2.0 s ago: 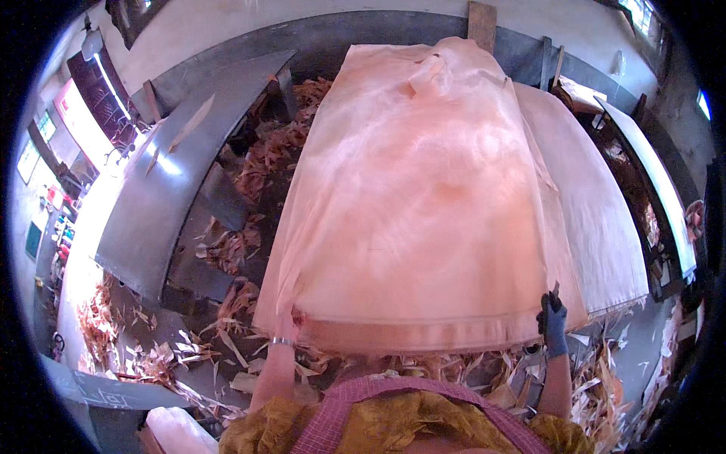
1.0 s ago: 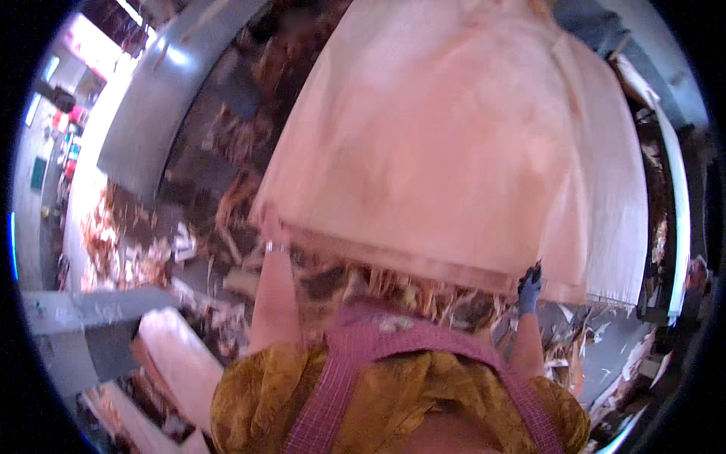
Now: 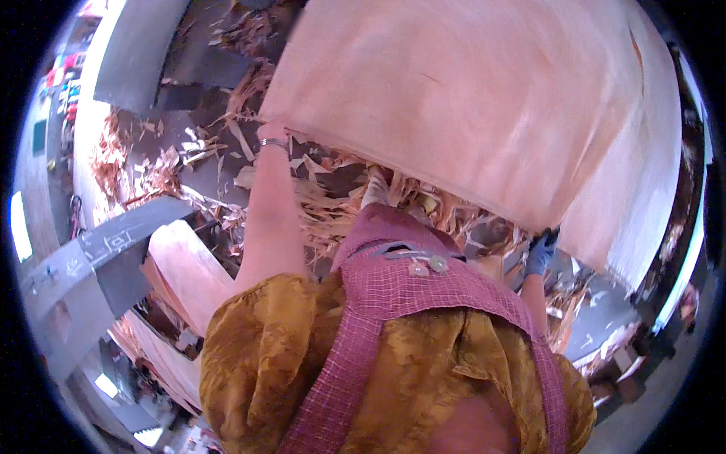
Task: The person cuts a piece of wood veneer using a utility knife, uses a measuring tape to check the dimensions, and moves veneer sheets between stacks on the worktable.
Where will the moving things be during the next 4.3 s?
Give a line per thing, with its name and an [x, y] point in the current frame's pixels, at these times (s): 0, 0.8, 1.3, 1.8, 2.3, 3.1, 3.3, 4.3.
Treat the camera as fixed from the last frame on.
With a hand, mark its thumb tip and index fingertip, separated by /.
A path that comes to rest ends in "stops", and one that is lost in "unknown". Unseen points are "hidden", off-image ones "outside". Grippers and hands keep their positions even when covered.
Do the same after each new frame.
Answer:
pale pink veneer sheet: [454, 79] [468, 81] [507, 25] [515, 11] stops
long bamboo stick: hidden hidden [555, 255] [601, 264] [653, 102] [630, 49] [602, 52] [527, 207]
small utility knife: hidden [548, 237] [577, 221] [604, 203] [629, 186] [619, 147] [582, 189] hidden
left hand: [283, 113]/[280, 117] [268, 111]/[262, 116] [417, 142]/[409, 110] [412, 146]/[405, 113] [403, 149]/[396, 114] [409, 146]/[405, 118] [412, 149]/[407, 122] [486, 293]/[480, 296]
right hand: [546, 232]/[557, 227] [540, 233]/[551, 230] [547, 262]/[546, 267] [562, 319]/[562, 321] [628, 184]/[624, 191] [609, 142]/[600, 151] [574, 186]/[566, 190] [452, 340]/[448, 340]

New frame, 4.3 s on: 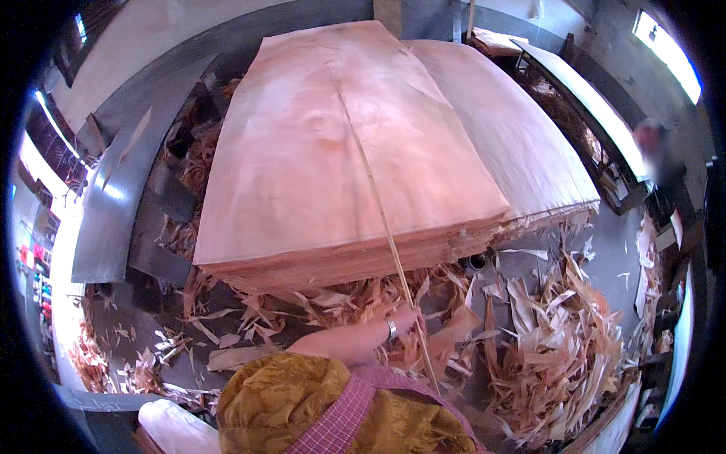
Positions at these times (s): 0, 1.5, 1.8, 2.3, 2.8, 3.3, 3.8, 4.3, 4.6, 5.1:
long bamboo stick: [383, 221] [361, 241] [275, 220] [289, 185] [241, 172] [190, 167] [114, 214] [106, 201] [87, 210] [63, 240]
small utility knife: hidden hidden hidden hidden [278, 273] [216, 260] [148, 272] [117, 257] [96, 254] [72, 264]
left hand: [422, 306]/[421, 314] [364, 241]/[366, 246] [296, 234]/[298, 237] [243, 295]/[249, 293] [177, 311]/[182, 313] [144, 311]/[146, 313] [121, 318]/[125, 319] [96, 324]/[99, 324] [86, 328]/[89, 328] [89, 358]/[91, 359]
right hand: [442, 373]/[440, 377] [429, 365]/[428, 370] [413, 355]/[414, 360] [337, 324]/[343, 330] [268, 275]/[270, 285] [212, 261]/[217, 268] [146, 277]/[148, 282] [116, 255]/[117, 261] [95, 254]/[96, 260] [72, 266]/[73, 271]

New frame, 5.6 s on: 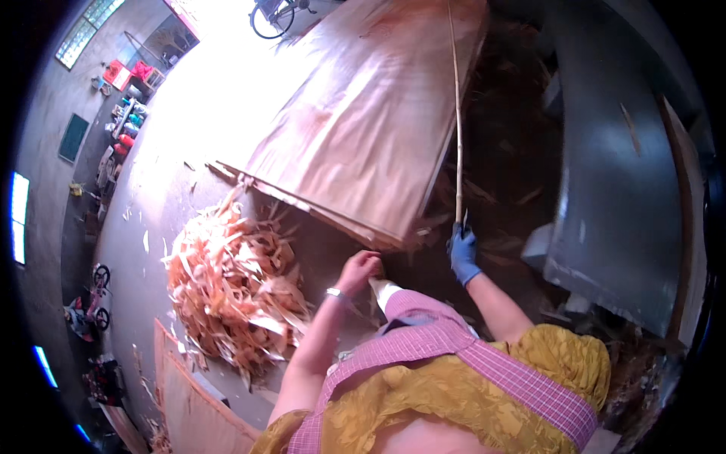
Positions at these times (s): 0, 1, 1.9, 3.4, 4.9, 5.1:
long bamboo stick: [458, 113] [349, 107] hidden hidden hidden hidden
veneer sheet with a hole: [369, 113] [311, 87] [279, 81] [458, 108] [666, 194] [664, 197]
small utility knife: [465, 221] hidden hidden [547, 249] [657, 302] [651, 305]
left hand: [378, 259]/[379, 255] [293, 195]/[289, 204] [300, 199]/[301, 200] [368, 173]/[375, 172] [590, 257]/[589, 264] [581, 267]/[581, 274]
right hand: [457, 222]/[454, 233] [376, 195]/[385, 192] [269, 150]/[277, 144] [522, 246]/[538, 240] [653, 297]/[652, 298] [650, 302]/[649, 304]

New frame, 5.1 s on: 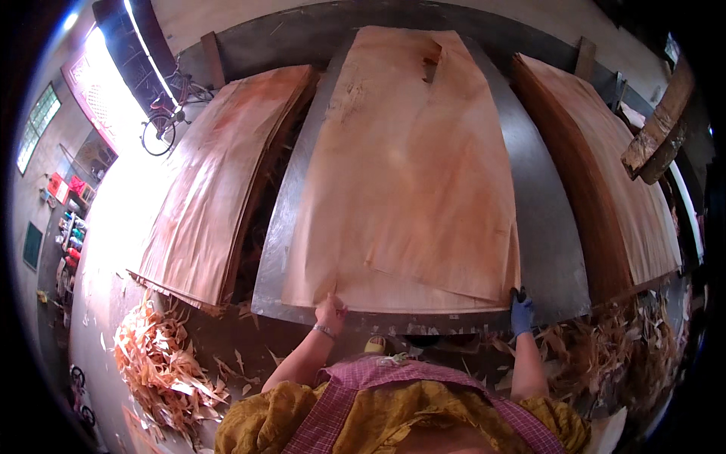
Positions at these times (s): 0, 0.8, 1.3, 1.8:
veneer sheet with a hole: [403, 165] [430, 162] [473, 167] [504, 198]
small utility knife: [522, 292] [540, 294] [576, 278] [593, 291]
left hand: [330, 290]/[335, 297] [360, 287]/[360, 292] [365, 280]/[366, 288] [380, 288]/[379, 296]
right hand: [514, 289]/[520, 290] [530, 297]/[526, 304] [572, 278]/[569, 282] [587, 292]/[591, 294]

